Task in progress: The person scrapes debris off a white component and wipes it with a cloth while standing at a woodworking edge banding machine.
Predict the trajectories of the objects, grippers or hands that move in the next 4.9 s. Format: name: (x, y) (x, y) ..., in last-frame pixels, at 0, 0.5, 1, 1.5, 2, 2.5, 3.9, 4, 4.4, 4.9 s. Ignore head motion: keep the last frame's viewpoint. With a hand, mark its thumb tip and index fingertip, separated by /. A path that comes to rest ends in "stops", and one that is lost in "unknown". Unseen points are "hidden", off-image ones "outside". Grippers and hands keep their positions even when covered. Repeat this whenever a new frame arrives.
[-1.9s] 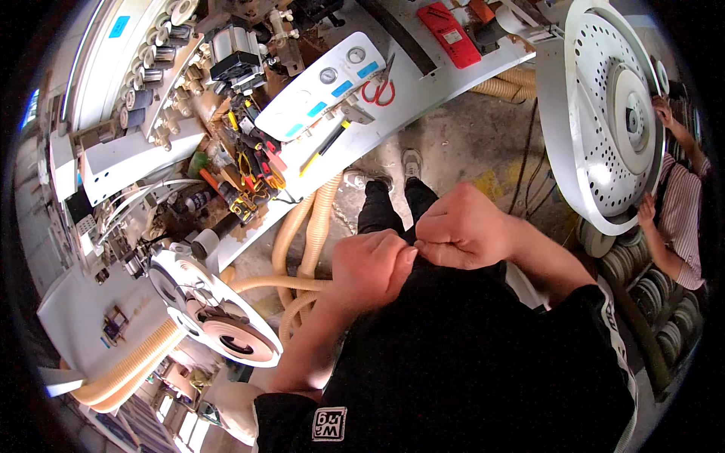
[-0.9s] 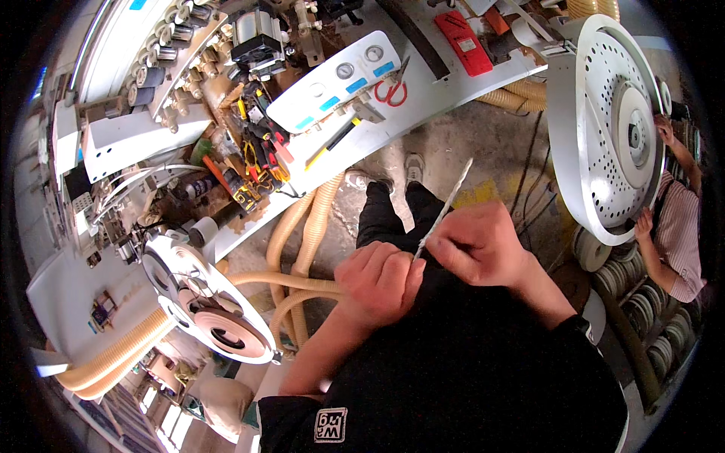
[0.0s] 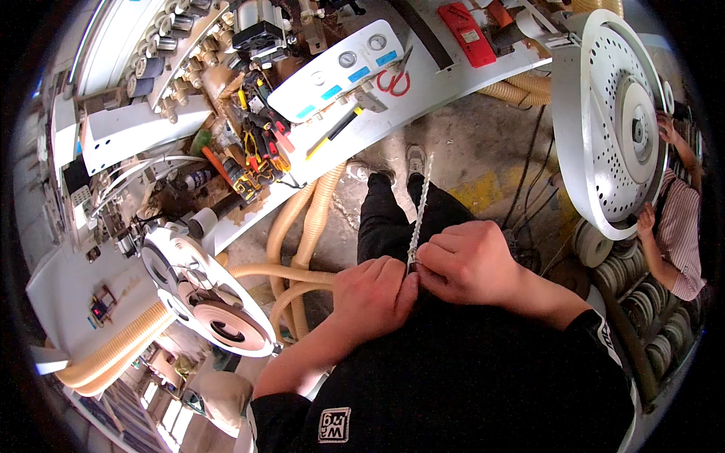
thin metal strip with white residue: (420, 215) (424, 231) (426, 259) (436, 303) (377, 180) (396, 192) (412, 207) (410, 207) (410, 209) (430, 200)
left hand: (411, 275)/(397, 279) (415, 288)/(400, 292) (424, 294)/(402, 289) (436, 314)/(406, 323) (324, 235)/(343, 254) (364, 246)/(367, 251) (397, 251)/(391, 250) (398, 249)/(393, 249) (396, 250)/(391, 253) (398, 242)/(396, 248)
right hand: (421, 271)/(436, 264) (428, 279)/(443, 274) (422, 290)/(441, 279) (442, 319)/(472, 305) (472, 187)/(482, 181) (390, 246)/(383, 223) (407, 249)/(402, 232) (407, 247)/(400, 231) (406, 249)/(402, 236) (405, 240)/(403, 227)

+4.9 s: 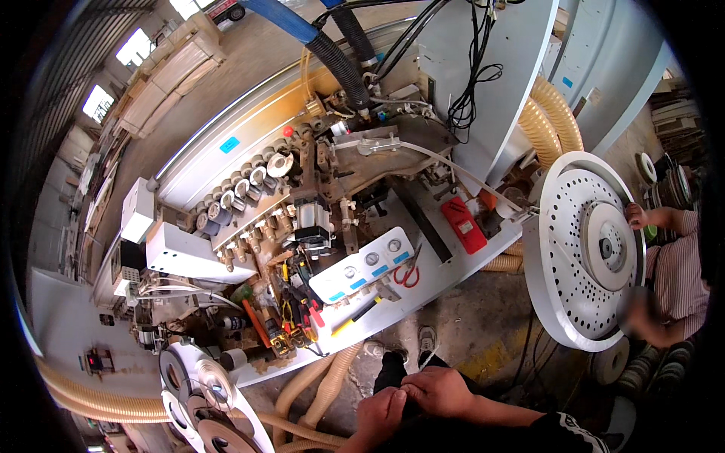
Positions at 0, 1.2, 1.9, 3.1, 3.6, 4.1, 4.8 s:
scraper with yellow and black handle: (367, 308) (367, 308) (367, 309) (366, 333) (368, 332) (371, 329) (374, 332)
thin metal strip with white residue: (426, 364) (427, 352) (402, 356) (380, 337) stops
left hand: (402, 392)/(400, 398) (399, 376)/(402, 379) (355, 335)/(345, 325) (357, 363)/(357, 349) (352, 359)/(352, 349) (357, 357)/(358, 344) (359, 364)/(361, 349)
right hand: (406, 390)/(406, 382) (445, 354)/(439, 346) (414, 368)/(421, 373) (376, 343)/(380, 355) (379, 345)/(378, 351) stops

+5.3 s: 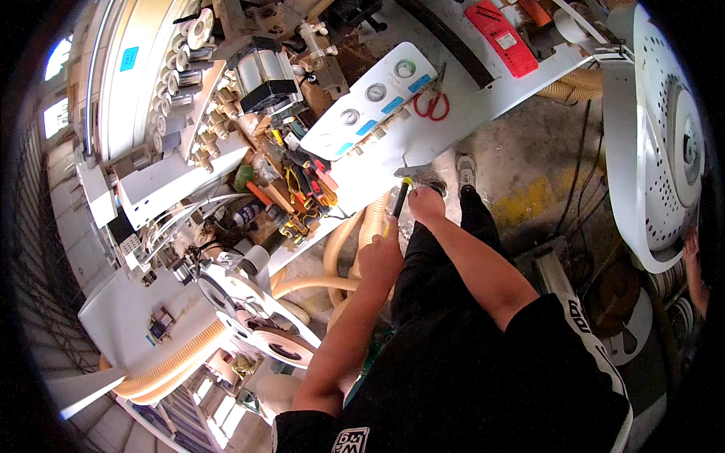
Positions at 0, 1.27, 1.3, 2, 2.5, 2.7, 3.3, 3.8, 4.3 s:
scraper with yellow and black handle: (401, 197) (382, 194) (382, 194) (382, 188) (394, 189) (390, 184) (391, 178) (395, 167) (402, 183)
left hand: (391, 243)/(390, 218) (374, 224)/(372, 210) (372, 225)/(370, 211) (371, 215)/(371, 202) (382, 215)/(380, 202) (376, 217)/(376, 203) (385, 205)/(386, 193) (380, 201)/(381, 187) (386, 208)/(387, 194)

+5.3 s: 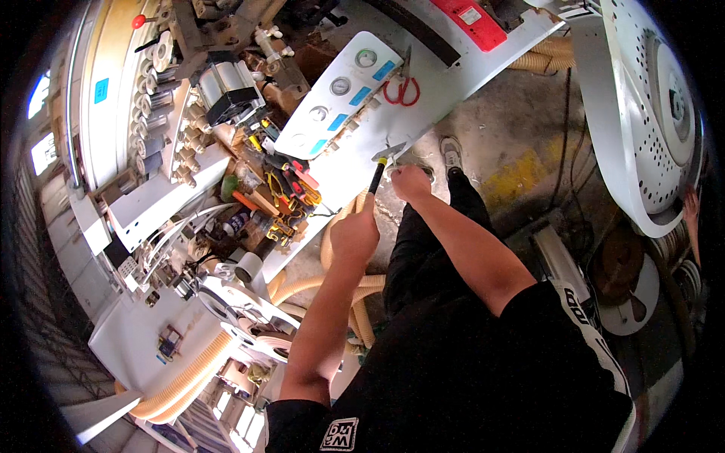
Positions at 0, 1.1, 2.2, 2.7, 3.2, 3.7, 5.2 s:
scraper with yellow and black handle: (376, 179) (381, 167) (376, 168) (372, 168) (355, 180) (370, 151) (365, 157)
thin metal strip with white residue: (393, 160) (394, 152) (393, 149) (402, 145) (413, 141) (428, 141) (461, 263)
left hand: (370, 216)/(367, 197) (379, 195)/(375, 187) (377, 182)/(368, 187) (371, 193)/(371, 176) (357, 214)/(348, 202) (361, 186)/(351, 178) (437, 279)/(448, 291)
right hand: (394, 172)/(397, 176) (399, 177)/(402, 178) (399, 162)/(405, 160) (381, 165)/(383, 168) (425, 160)/(429, 166) (446, 165)/(437, 175) (466, 278)/(482, 275)

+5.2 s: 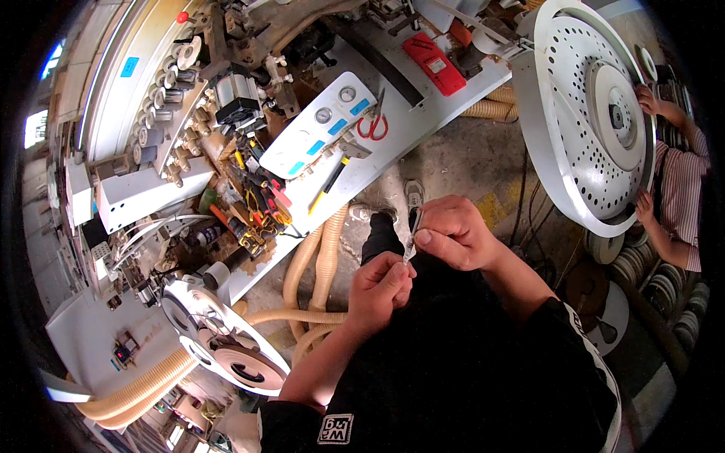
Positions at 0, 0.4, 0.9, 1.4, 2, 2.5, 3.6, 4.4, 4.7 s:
thin metal strip with white residue: (412, 238) (349, 216) (377, 212) (415, 229) (416, 227) (413, 226) (412, 230) (424, 226) (423, 218)
left hand: (393, 259)/(403, 272) (346, 239)/(369, 249) (371, 241)/(390, 251) (399, 252)/(405, 258) (401, 247)/(411, 262) (401, 248)/(413, 267) (405, 242)/(408, 242) (417, 242)/(413, 244) (411, 241)/(412, 245)
right hand: (415, 239)/(430, 244) (441, 230)/(454, 227) (439, 216)/(442, 218) (428, 224)/(424, 212) (427, 228)/(424, 235) (424, 227)/(421, 234) (428, 220)/(423, 224) (448, 227)/(442, 233) (431, 215)/(429, 227)

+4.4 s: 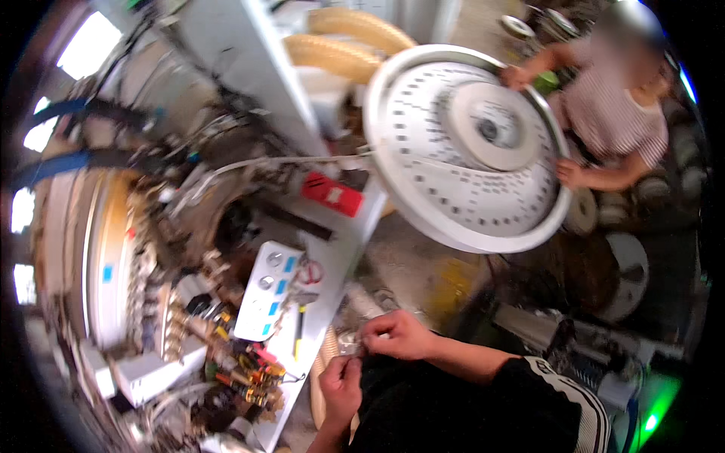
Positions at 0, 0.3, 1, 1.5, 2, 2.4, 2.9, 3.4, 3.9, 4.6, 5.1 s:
scraper with yellow and black handle: (300, 324) (300, 324) (300, 324) (300, 324) (300, 324) (300, 324) (300, 324) (300, 324) (300, 324) (306, 345) (289, 349)
thin metal strip with white residue: (356, 345) (353, 340) (336, 353) (334, 360) (325, 353) (333, 358) (340, 363) (327, 364) (333, 350) (339, 321) (305, 312)
left hand: (358, 359)/(358, 360) (353, 360)/(358, 361) (336, 370)/(337, 369) (332, 374)/(333, 375) (332, 371)/(344, 373) (337, 377)/(344, 377) (344, 380)/(350, 380) (324, 382)/(335, 383) (325, 357)/(323, 354) (316, 374)/(310, 371) (305, 384)/(292, 373)
right hand: (370, 340)/(370, 345) (355, 337)/(358, 345) (339, 354)/(335, 355) (337, 353)/(339, 358) (327, 353)/(326, 354) (329, 365)/(332, 360) (337, 368)/(349, 368) (360, 300)/(368, 310) (340, 345)/(344, 339) (340, 329)/(346, 334) (313, 324)/(315, 326)

